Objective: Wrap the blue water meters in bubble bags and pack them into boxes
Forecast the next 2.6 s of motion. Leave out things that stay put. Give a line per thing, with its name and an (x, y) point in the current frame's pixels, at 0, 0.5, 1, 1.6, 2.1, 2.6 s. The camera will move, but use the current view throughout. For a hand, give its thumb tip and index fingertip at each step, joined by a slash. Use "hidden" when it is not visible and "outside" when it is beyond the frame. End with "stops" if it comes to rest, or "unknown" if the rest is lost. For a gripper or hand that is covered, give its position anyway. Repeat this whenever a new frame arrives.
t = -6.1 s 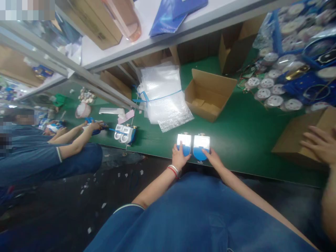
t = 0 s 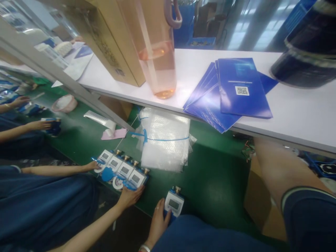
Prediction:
blue and white water meter: (173, 205) (174, 219) (185, 228) (185, 234) (182, 245) (182, 245)
clear bubble bag: hidden hidden hidden (163, 157) (160, 165) (94, 237)
left hand: (169, 211)/(169, 198) (177, 214)/(176, 199) (176, 203)/(175, 193) (162, 169)/(163, 172) (157, 175)/(155, 177) (86, 248)/(88, 249)

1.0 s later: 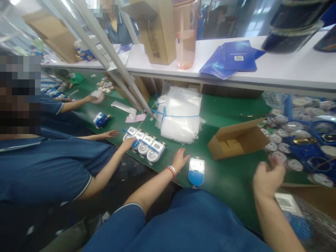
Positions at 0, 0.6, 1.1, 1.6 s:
clear bubble bag: hidden (179, 122) (177, 125) (146, 139)
left hand: (189, 155)/(188, 150) (178, 130)/(179, 133) (175, 133)/(173, 134) (143, 143)/(142, 148)

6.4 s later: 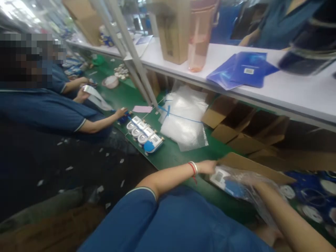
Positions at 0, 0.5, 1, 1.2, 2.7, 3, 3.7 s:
blue and white water meter: (153, 145) (153, 145) (152, 143) (150, 141) (177, 165) (187, 171) (179, 166)
open cardboard box: (247, 175) (262, 210) stops
clear bubble bag: (189, 132) (189, 132) (189, 132) (185, 134) (110, 193) (128, 182) (126, 188)
left hand: (217, 175)/(220, 169) (185, 169)/(187, 161) (140, 148)/(143, 145) (141, 148)/(145, 148) (91, 185)/(94, 183) (112, 174)/(115, 170) (112, 185)/(114, 181)

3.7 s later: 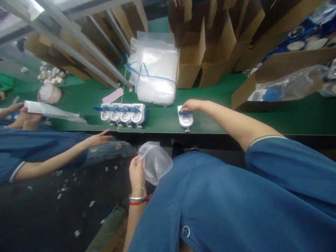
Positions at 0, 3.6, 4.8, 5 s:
blue and white water meter: (185, 116) (149, 114) (211, 112) (210, 113)
blue and white water meter: (138, 114) (135, 113) (195, 112) (196, 112)
blue and white water meter: (127, 113) (126, 114) (181, 114) (181, 114)
blue and white water meter: (116, 113) (116, 114) (167, 113) (167, 114)
blue and white water meter: (106, 113) (105, 112) (155, 112) (154, 113)
clear bubble bag: (155, 162) (96, 127) (134, 131) (131, 131)
left hand: (143, 158)/(142, 157) (97, 104)/(104, 107) (149, 108)/(149, 108) (158, 119)/(151, 111)
right hand: (182, 112)/(182, 112) (144, 114)/(152, 110) (211, 113)/(219, 104) (211, 125)/(213, 111)

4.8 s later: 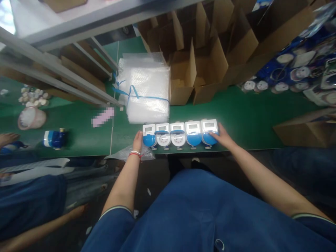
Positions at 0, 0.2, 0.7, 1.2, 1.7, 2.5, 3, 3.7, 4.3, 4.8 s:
clear bubble bag: (129, 154) (126, 157) (129, 150) (133, 164) (150, 210) (104, 214) (133, 238) outside (169, 237) (174, 236)
left hand: (143, 133)/(143, 131) (154, 145)/(146, 136) (145, 134)/(142, 129) (142, 148)/(135, 136) (144, 201)/(141, 185) (96, 204)/(90, 191) (137, 222)/(140, 206) outside (184, 247)/(184, 238) (187, 248)/(187, 237)
right hand: (211, 135)/(218, 123) (212, 148)/(212, 133) (216, 130)/(214, 121) (196, 138)/(194, 134) (211, 150)/(208, 138) (221, 233)/(223, 219) outside/(238, 246) outside (225, 244)/(222, 238) (229, 247)/(225, 240)

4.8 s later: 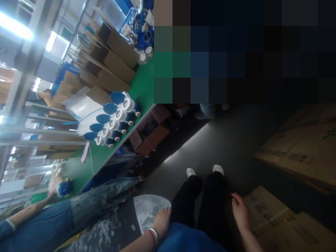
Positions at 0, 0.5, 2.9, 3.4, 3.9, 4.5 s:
blue and white water meter: (125, 103) (125, 103) (113, 95) (107, 93) (123, 95) (118, 83)
blue and white water meter: (118, 114) (118, 114) (112, 106) (106, 104) (114, 105) (118, 96)
blue and white water meter: (111, 123) (111, 123) (109, 116) (102, 114) (114, 116) (115, 107)
blue and white water meter: (104, 130) (104, 130) (109, 126) (102, 124) (112, 127) (114, 118)
blue and white water meter: (98, 138) (98, 138) (105, 135) (99, 134) (111, 137) (116, 131)
clear bubble bag: (149, 211) (129, 224) (100, 147) (88, 142) (99, 145) (106, 140)
left hand: (168, 219)/(173, 211) (154, 218)/(158, 215) (83, 146)/(87, 144) (70, 143)/(77, 142) (95, 131)/(100, 132) (100, 127)/(106, 128)
right hand: (234, 200)/(232, 196) (241, 199)/(237, 192) (127, 92)/(132, 96) (126, 93)/(130, 94) unknown

